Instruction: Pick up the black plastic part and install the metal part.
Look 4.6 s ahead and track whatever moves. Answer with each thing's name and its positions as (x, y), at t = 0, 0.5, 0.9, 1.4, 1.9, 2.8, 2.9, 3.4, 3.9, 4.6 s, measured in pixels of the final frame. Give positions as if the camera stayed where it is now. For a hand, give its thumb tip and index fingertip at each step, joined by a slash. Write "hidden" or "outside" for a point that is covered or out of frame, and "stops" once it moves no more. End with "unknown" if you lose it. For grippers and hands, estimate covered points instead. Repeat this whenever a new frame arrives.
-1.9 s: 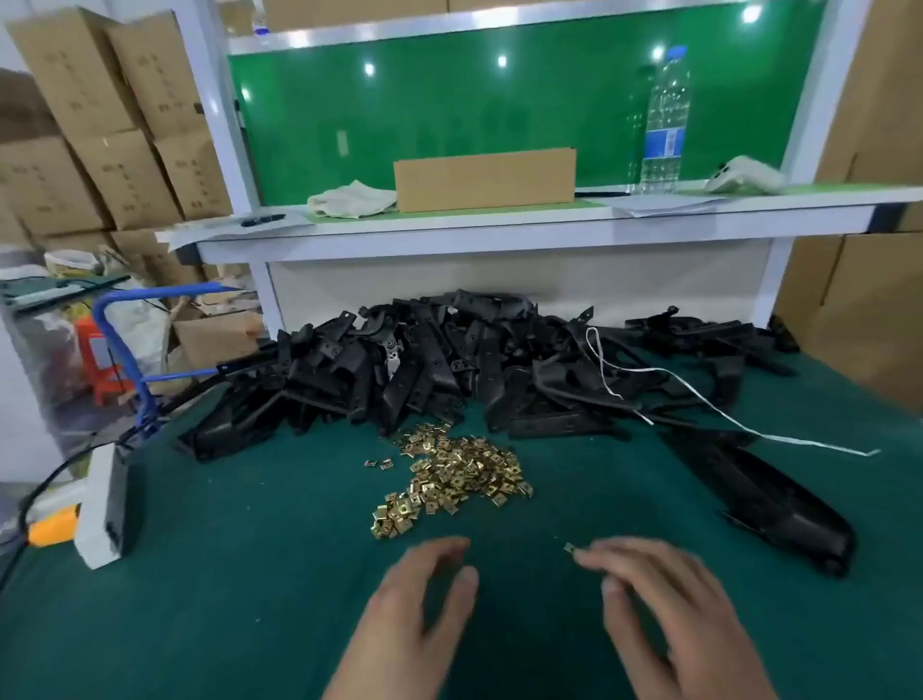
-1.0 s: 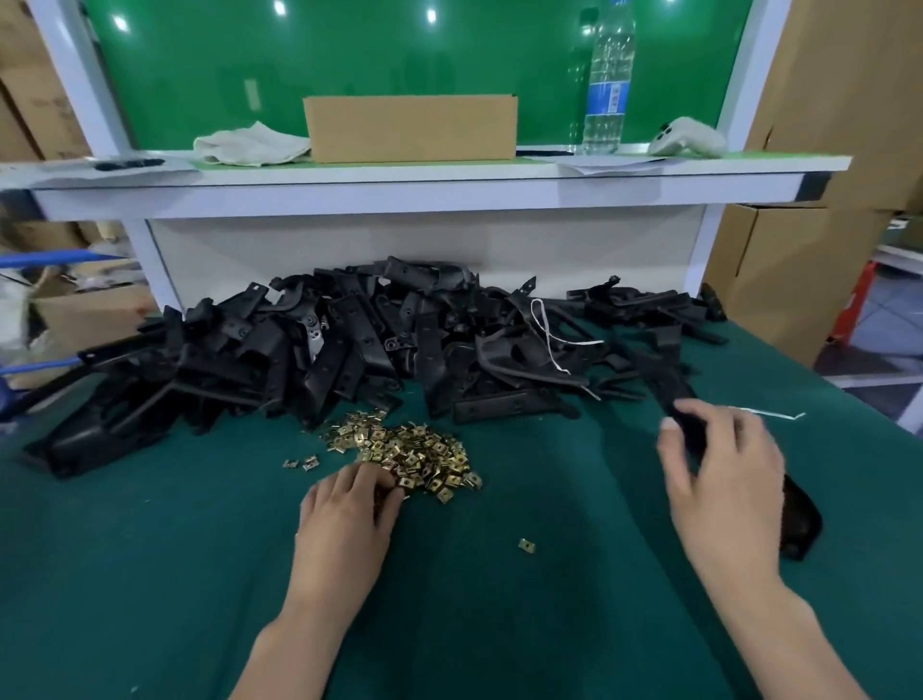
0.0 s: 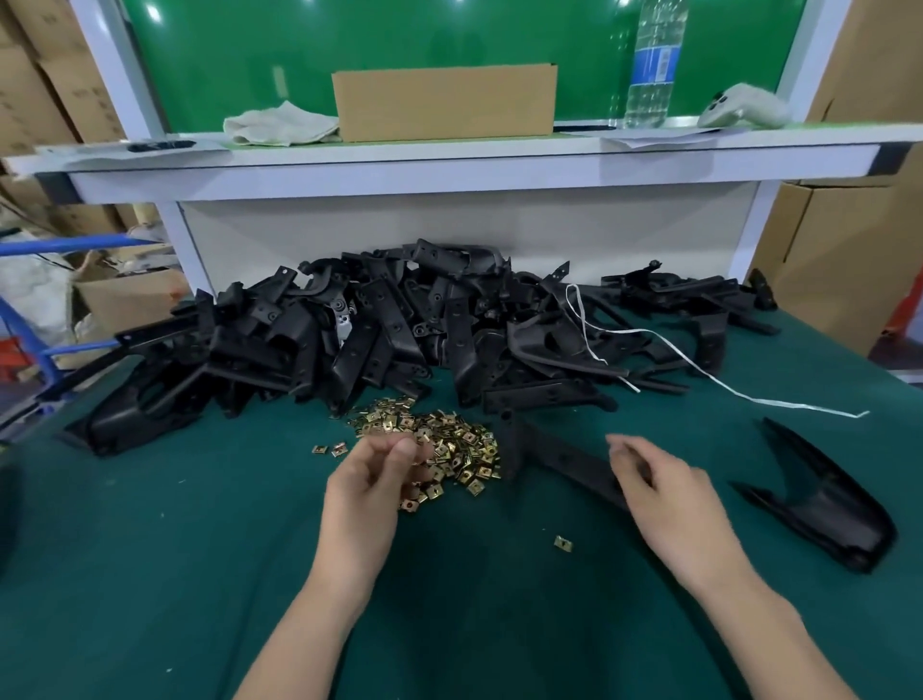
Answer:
black plastic bracket: (574, 465) (574, 473) (574, 473) (574, 473) (578, 461) (518, 498) (512, 502) (496, 515) (497, 515) (491, 522)
brass metal clip: (415, 443) (441, 457) (417, 459) (405, 440) (417, 437) (446, 449) (450, 452) (456, 459) (458, 453) (456, 476)
left hand: (405, 445)/(416, 446) (438, 454)/(455, 462) (410, 457)/(420, 467) (395, 448)/(413, 423) (404, 446)/(417, 429) (439, 451)/(452, 461) (442, 451)/(456, 462) (447, 456)/(461, 460) (443, 455)/(443, 439) (446, 470)/(460, 479)
right hand: (619, 452)/(600, 443) (444, 472)/(437, 442) (467, 473)/(454, 455) (505, 457)/(489, 416) (521, 463)/(565, 413) (530, 458)/(581, 510) (525, 461)/(576, 514) (513, 470)/(562, 527) stops

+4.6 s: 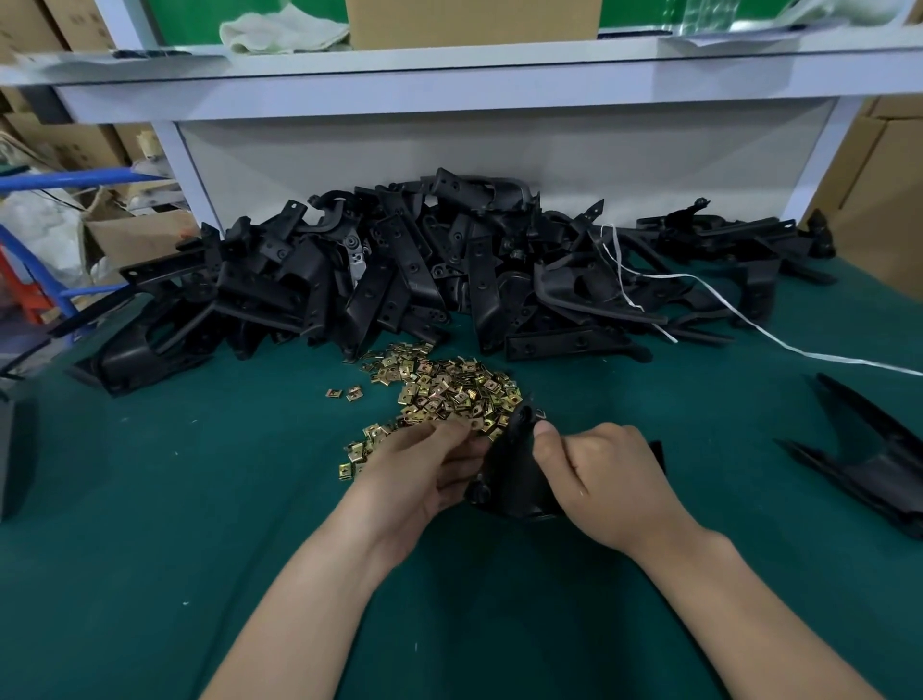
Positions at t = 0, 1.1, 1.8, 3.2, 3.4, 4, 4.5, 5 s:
black plastic bracket: (525, 473) (633, 409) (598, 494) (599, 505) (599, 504) (602, 511) stops
brass metal clip: (477, 424) (474, 392) (498, 415) (505, 418) (505, 419) (507, 425) stops
left hand: (467, 418)/(482, 427) (462, 388)/(474, 406) (487, 407)/(504, 424) (492, 410)/(518, 428) (492, 408)/(524, 428) (492, 408)/(498, 442) (494, 412)/(496, 449) (498, 416)/(500, 450)
right hand: (539, 421)/(590, 479) (618, 340)/(577, 383) (548, 394)/(527, 444) (539, 402)/(529, 464) (540, 404)/(530, 464) (536, 412)/(521, 467) (532, 417)/(523, 471) (534, 420)/(524, 471)

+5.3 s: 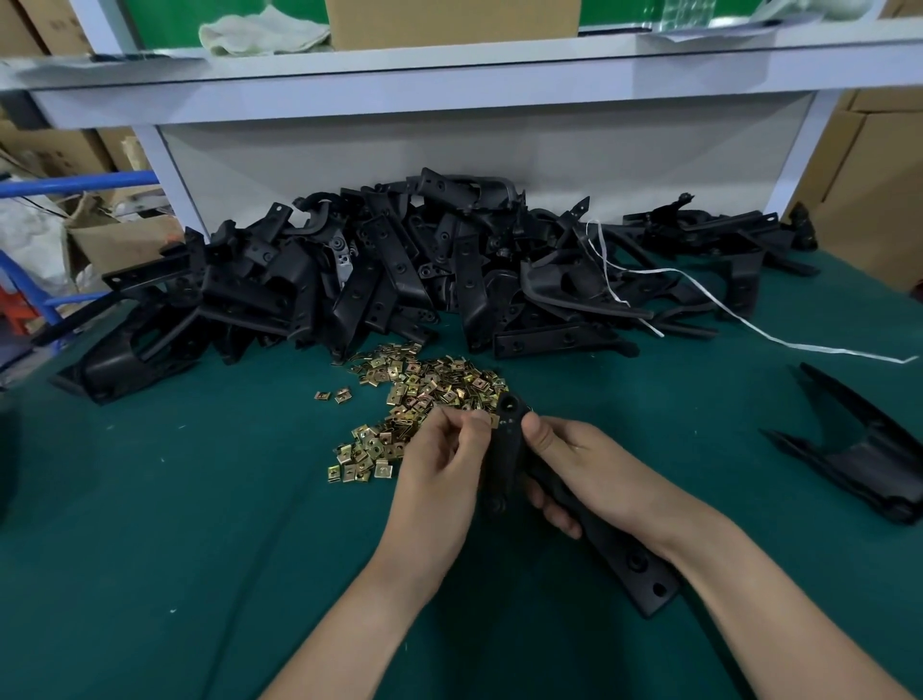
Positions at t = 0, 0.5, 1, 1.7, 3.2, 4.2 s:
black plastic bracket: (574, 504) (548, 493) (546, 495) (544, 496) (542, 496) (524, 473)
brass metal clip: (493, 420) (480, 402) (475, 401) (475, 400) (478, 401) (509, 372)
left hand: (480, 405)/(489, 435) (516, 411)/(498, 374) (517, 405)/(510, 396) (514, 408)/(508, 396) (516, 408)/(480, 405) (514, 406)/(495, 377)
right hand: (517, 411)/(510, 466) (516, 390)/(498, 429) (514, 394)/(499, 432) (513, 398)/(498, 433) (511, 395)/(502, 435) (537, 381)/(490, 391)

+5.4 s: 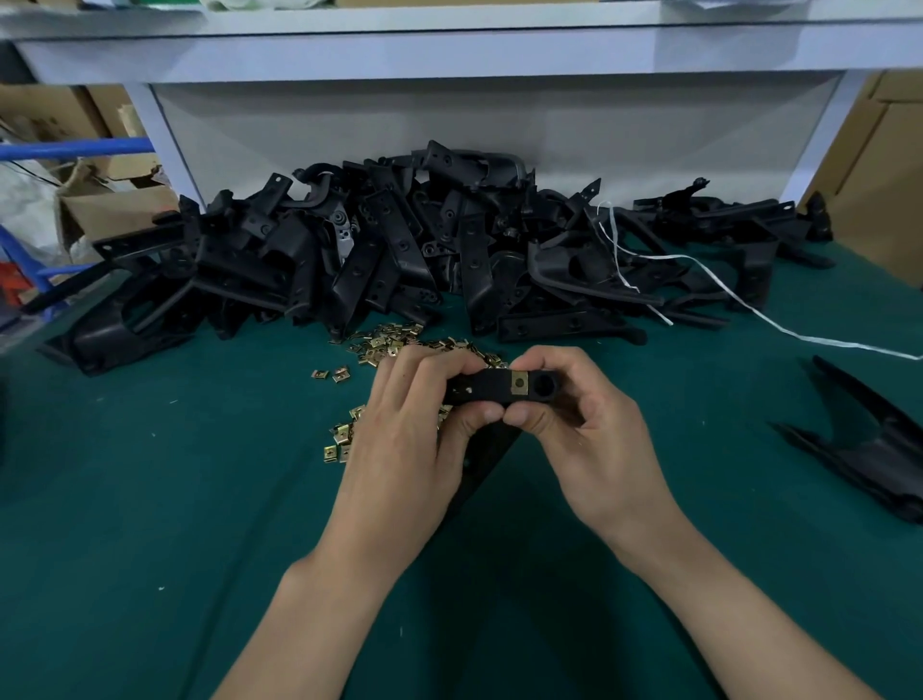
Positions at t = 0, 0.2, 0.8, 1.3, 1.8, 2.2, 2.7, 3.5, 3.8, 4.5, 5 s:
black plastic bracket: (487, 445) (489, 446) (577, 468) (553, 492) (550, 493) (553, 493) (553, 493) (563, 501) (596, 543) (604, 530) (594, 541)
brass metal clip: (519, 382) (521, 384) (541, 384) (556, 384) (545, 384) (545, 386) (545, 387) (545, 394) (550, 402) (561, 421) (541, 432)
brass metal clip: hidden hidden hidden hidden hidden (425, 380) (416, 350) (459, 357) (496, 381) (473, 381) (495, 383)
brass metal clip: hidden hidden hidden hidden hidden hidden hidden hidden (505, 387) (542, 370) (504, 435)
left hand: (487, 390)/(473, 360) (491, 395)/(476, 365) (447, 421)/(405, 386) (429, 401)/(415, 395) (415, 387)/(412, 389) (428, 388)/(420, 378) (413, 363)/(424, 335) (450, 366)/(463, 345) (489, 396)/(513, 357) (453, 383)/(477, 375) (486, 382)/(492, 396)
right hand: (500, 402)/(507, 371) (505, 406)/(508, 377) (590, 364)/(581, 345) (570, 380)/(536, 367) (554, 417)/(531, 348) (554, 414)/(535, 348) (559, 413)/(526, 362) (566, 381)/(523, 371) (514, 388)/(495, 398) (548, 368)/(538, 391) (526, 376)/(510, 389)

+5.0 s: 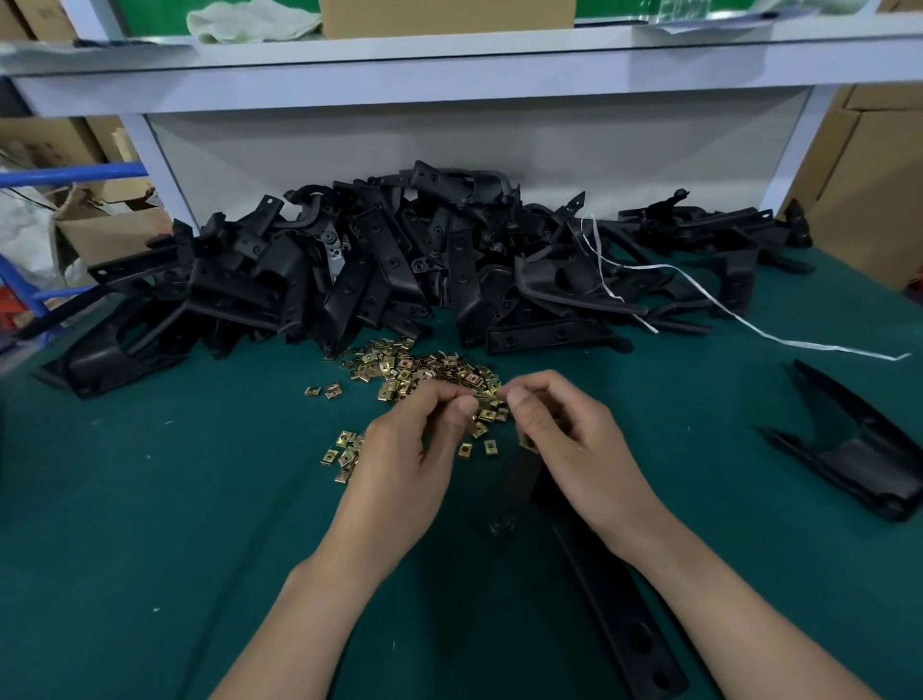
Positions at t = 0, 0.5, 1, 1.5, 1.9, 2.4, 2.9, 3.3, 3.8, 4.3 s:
black plastic bracket: (580, 548) (580, 549) (582, 556) (583, 557) (583, 559) (584, 559) (583, 562) (588, 539) (592, 527) (592, 526)
brass metal clip: (526, 443) (525, 445) (521, 454) (521, 457) (522, 458) (525, 459) (523, 462) (546, 431) (565, 418) (566, 417)
brass metal clip: (480, 397) (495, 403) (490, 405) (488, 404) (489, 405) (492, 406) (487, 411) (475, 400) (499, 434) (515, 439)
left hand: (471, 396)/(478, 410) (489, 413)/(493, 393) (476, 408)/(491, 389) (473, 404)/(493, 388) (476, 403)/(495, 391) (479, 399)/(492, 408) (474, 393)/(487, 427) (466, 398)/(482, 401) (489, 427)/(502, 415) (508, 435)/(515, 427)
right hand: (510, 389)/(496, 401) (506, 398)/(497, 417) (498, 413)/(490, 428) (495, 410)/(484, 428) (495, 406)/(481, 429) (502, 398)/(484, 423) (498, 403)/(480, 430) (542, 372)/(523, 412) (586, 351)/(548, 404) (585, 352)/(550, 401)

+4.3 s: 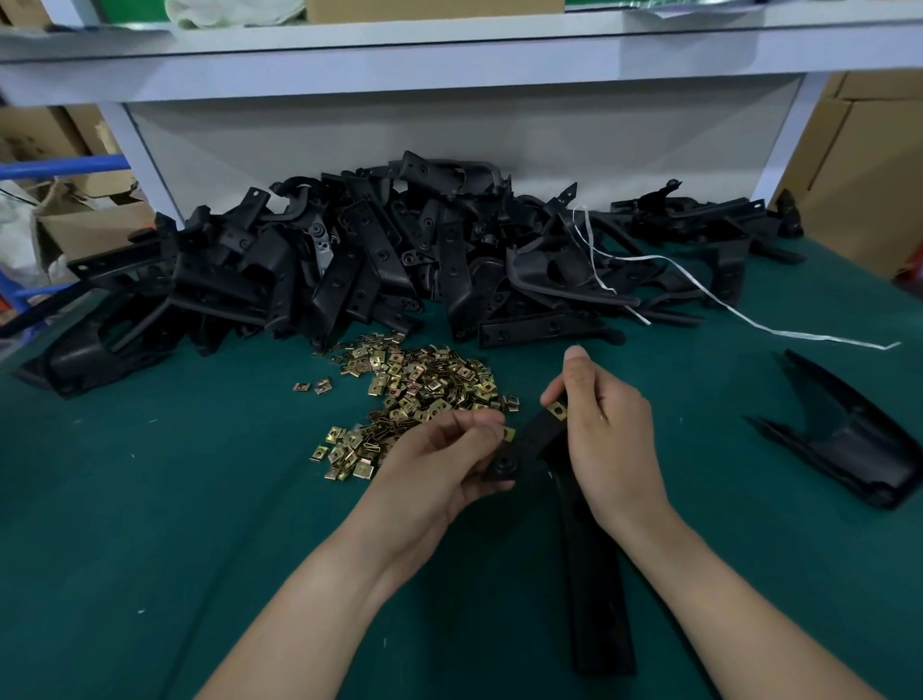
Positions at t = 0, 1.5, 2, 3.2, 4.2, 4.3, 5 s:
black plastic bracket: (584, 520) (510, 487) (486, 484) (481, 471) (476, 478) stops
brass metal clip: (558, 410) hidden (520, 390) (529, 381) (525, 388) stops
brass metal clip: (506, 433) (485, 387) (469, 382) (477, 375) (474, 380) (474, 385) (473, 389)
left hand: (499, 429)/(507, 421) (494, 418)/(504, 368) (458, 392)/(481, 366) (481, 404)/(479, 358) (481, 410)/(477, 371) stops
right hand: (576, 344)/(542, 394) (528, 372)/(521, 372) (477, 420)/(486, 369) (505, 391)/(497, 356) (505, 397)/(491, 362) stops

